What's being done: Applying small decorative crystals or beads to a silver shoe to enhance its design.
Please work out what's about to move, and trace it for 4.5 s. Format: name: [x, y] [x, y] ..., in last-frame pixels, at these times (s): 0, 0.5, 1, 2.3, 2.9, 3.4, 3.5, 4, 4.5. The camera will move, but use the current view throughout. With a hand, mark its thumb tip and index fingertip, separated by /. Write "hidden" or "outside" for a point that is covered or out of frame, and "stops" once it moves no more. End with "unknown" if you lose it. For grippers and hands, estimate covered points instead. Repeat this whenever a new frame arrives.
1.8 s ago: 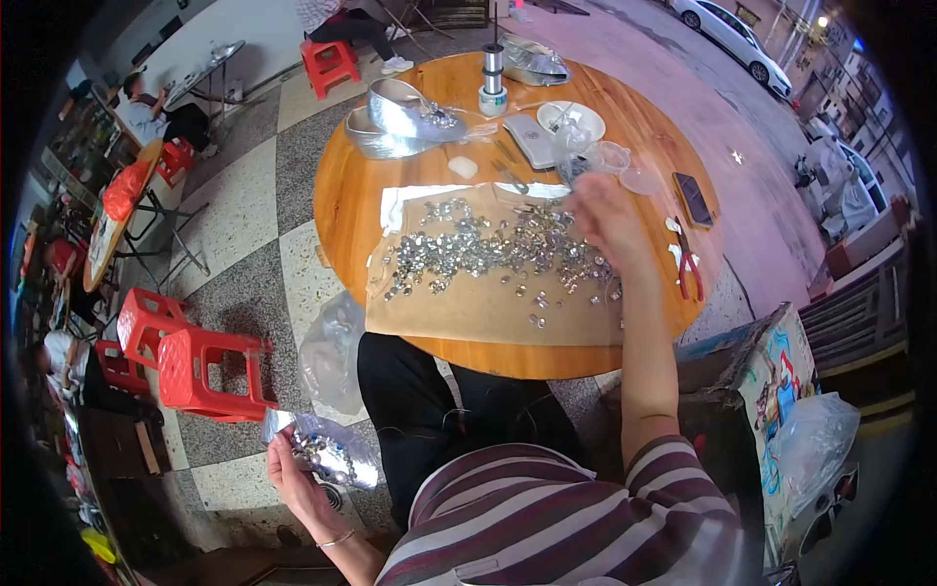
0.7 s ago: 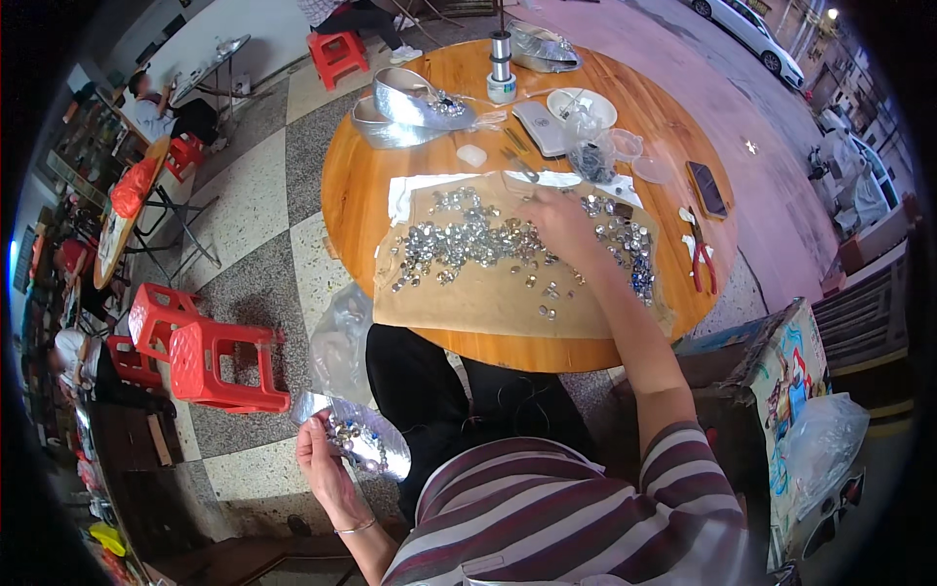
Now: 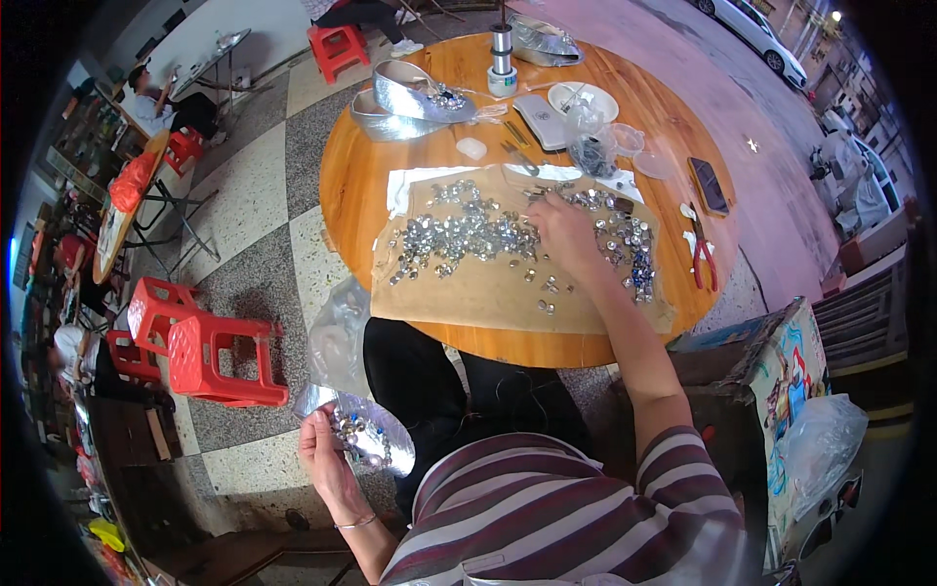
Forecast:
silver shoe upper with jewels: [360, 431] [357, 419] [307, 460] [241, 440] [288, 470] [242, 438] [241, 434] [283, 479] [279, 481]
small crystal bead: hidden [342, 371] [284, 427] [262, 438] [266, 432] [265, 434] [267, 432] [260, 439] [263, 443]
left hand: [317, 416]/[326, 408] [322, 399]/[336, 389] [280, 434]/[296, 420] [264, 455]/[258, 439] [260, 445]/[270, 433] [268, 448]/[260, 433] [272, 447]/[260, 433] [254, 451]/[262, 438] unknown
right hand: [534, 220]/[534, 215] [347, 362]/[347, 361] [287, 420]/[277, 417] [286, 433]/[277, 420] [291, 441]/[276, 432] [289, 438]/[275, 429] [289, 433]/[275, 424] [279, 441]/[263, 434] [283, 449]/[263, 442]

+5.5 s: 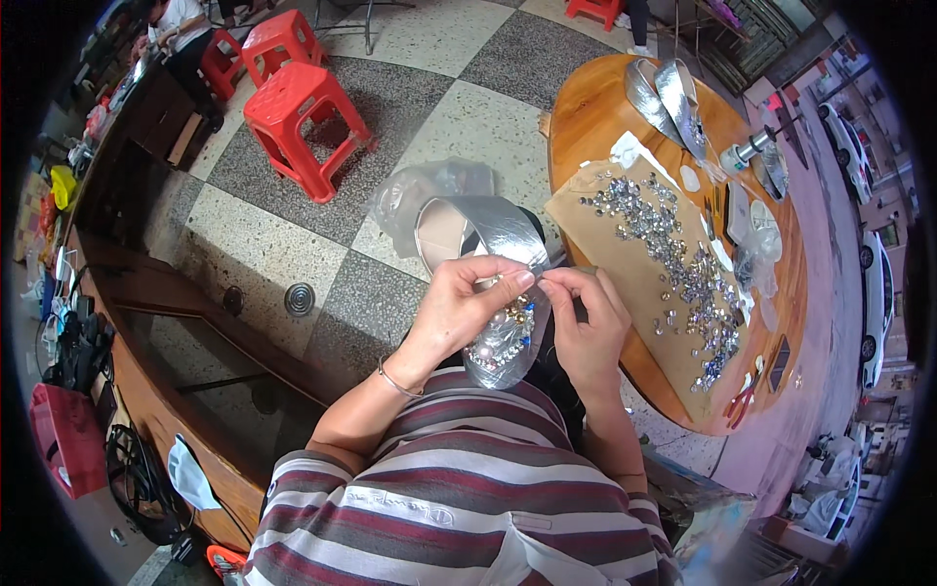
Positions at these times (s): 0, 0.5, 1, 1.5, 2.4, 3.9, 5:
silver shoe upper with jewels: [498, 286] [493, 252] [489, 251] [508, 300] [547, 209] [587, 227] [624, 378]
left hand: [526, 280]/[529, 277] [532, 285]/[527, 275] [521, 288]/[517, 279] [527, 297]/[538, 274] [585, 265]/[587, 249] [613, 297]/[613, 276] [613, 362]/[612, 354]
right hand: [550, 284]/[555, 277] [552, 283]/[555, 275] [552, 287]/[549, 280] [556, 297]/[575, 270] [650, 290]/[658, 277] [626, 289]/[631, 284] [654, 376]/[658, 370]

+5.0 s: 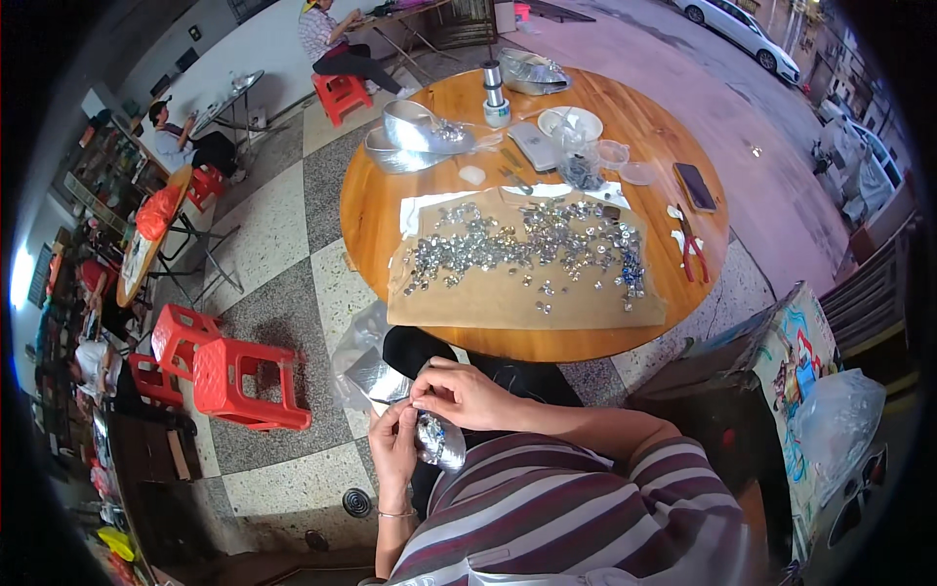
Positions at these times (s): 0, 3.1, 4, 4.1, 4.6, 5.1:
silver shoe upper with jewels: [417, 418] [274, 494] [248, 488] [246, 487] [245, 469] [262, 457]
needle with pale thread: hidden hidden [396, 438] [381, 454] [287, 505] [303, 490]
left hand: [410, 411]/[412, 404] [273, 494]/[265, 489] [252, 486]/[243, 485] [252, 484]/[240, 482] [263, 468]/[245, 460] [276, 459]/[260, 447]

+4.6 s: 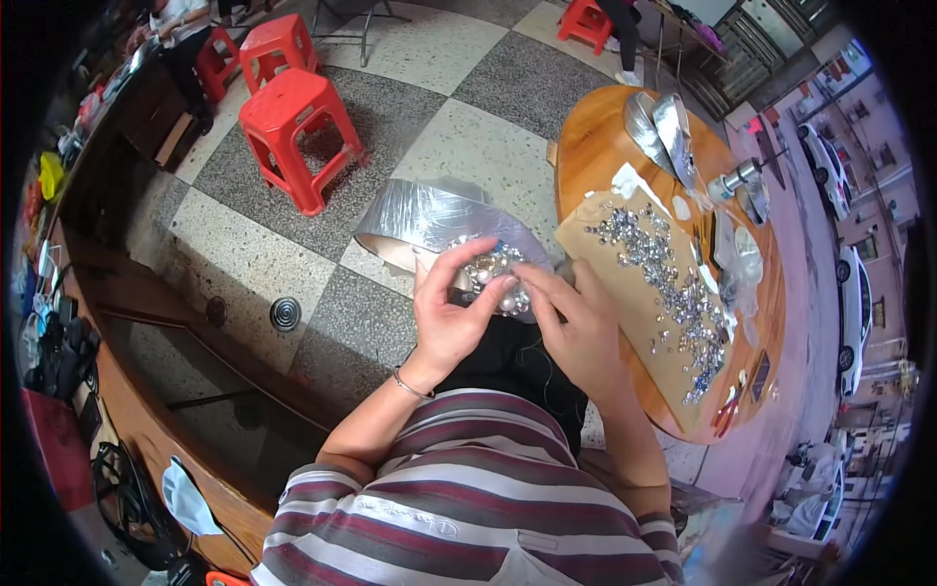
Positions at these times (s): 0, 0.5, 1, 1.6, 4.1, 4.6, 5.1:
silver shoe upper with jewels: [466, 252] [526, 266] [577, 273] [593, 277] [225, 257] [433, 277] [554, 308]
needle with pale thread: [548, 378] [593, 373] hidden hidden hidden [577, 354] [640, 299]
left hand: [507, 280]/[487, 242] [545, 289]/[529, 250] [580, 301]/[556, 257] [592, 305]/[564, 261] [202, 246]/[204, 201] [470, 309]/[431, 236] [555, 323]/[525, 232]
right hand: [538, 290]/[532, 269] [575, 292]/[579, 270] [612, 315]/[619, 306] [620, 319]/[630, 308] unknown

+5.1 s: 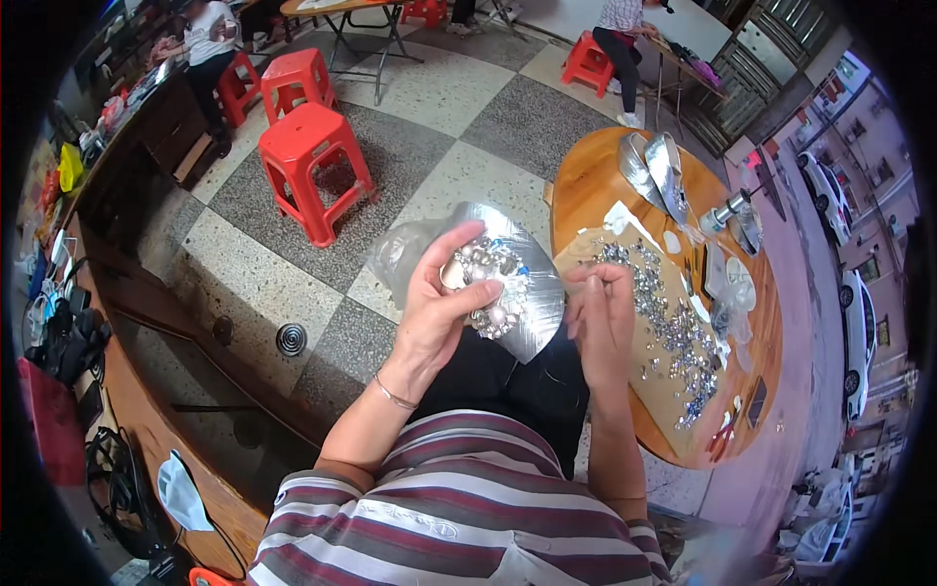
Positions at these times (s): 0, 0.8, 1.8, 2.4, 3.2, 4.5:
silver shoe upper with jewels: [501, 281] [498, 304] [470, 304] [476, 310] [478, 295] [502, 300]
needle with pale thread: [574, 281] hidden hidden hidden [529, 383] hidden
left hand: [499, 289]/[481, 229] [491, 300]/[495, 253] [459, 302]/[467, 254] [469, 312]/[478, 264] [500, 316]/[489, 256] [499, 314]/[472, 249]
right hand: [586, 284]/[579, 277] [519, 312]/[509, 294] [489, 314]/[484, 292] [475, 329]/[487, 292] [523, 303]/[516, 294] [529, 305]/[526, 279]

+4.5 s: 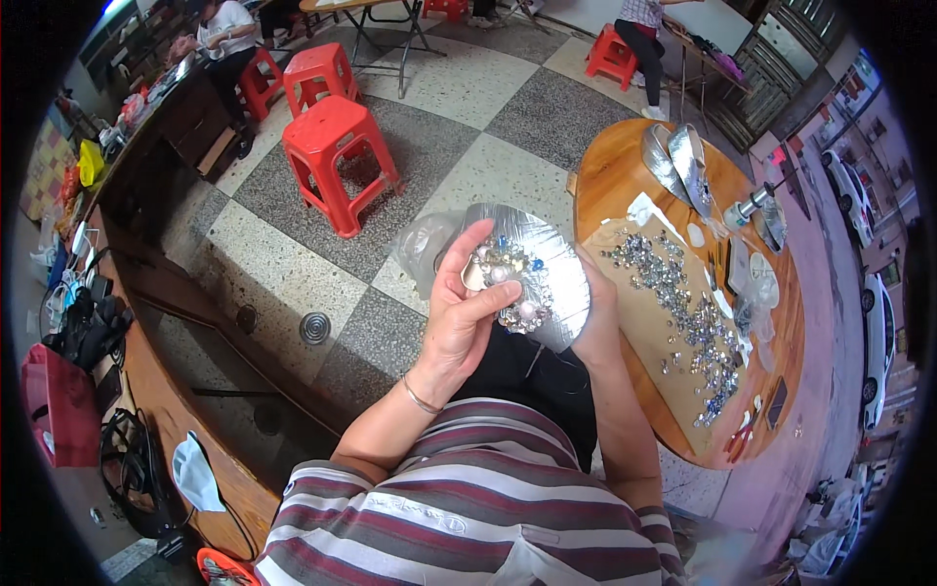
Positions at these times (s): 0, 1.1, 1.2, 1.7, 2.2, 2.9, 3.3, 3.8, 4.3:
silver shoe upper with jewels: [520, 275] [473, 270] [475, 269] [341, 238] [376, 220] [598, 297] [604, 305] [616, 310] [594, 288]
needle with pale thread: hidden [511, 366] [513, 367] [511, 264] [533, 343] hidden hidden hidden hidden
left hand: [516, 287]/[490, 224] [501, 294]/[479, 245] [502, 294]/[482, 243] [348, 238]/[329, 201] [380, 221]/[364, 179] [588, 275]/[577, 256] [592, 281]/[587, 266] [612, 296]/[601, 270] [618, 310]/[604, 271]
right hand: [548, 282]/[545, 255] [535, 286]/[528, 276] [540, 289]/[536, 283] [846, 443]/[856, 432] [839, 492]/[845, 492] [620, 298]/[622, 291] [623, 302]/[625, 298] [635, 312]/[638, 306] [628, 316]/[633, 311]

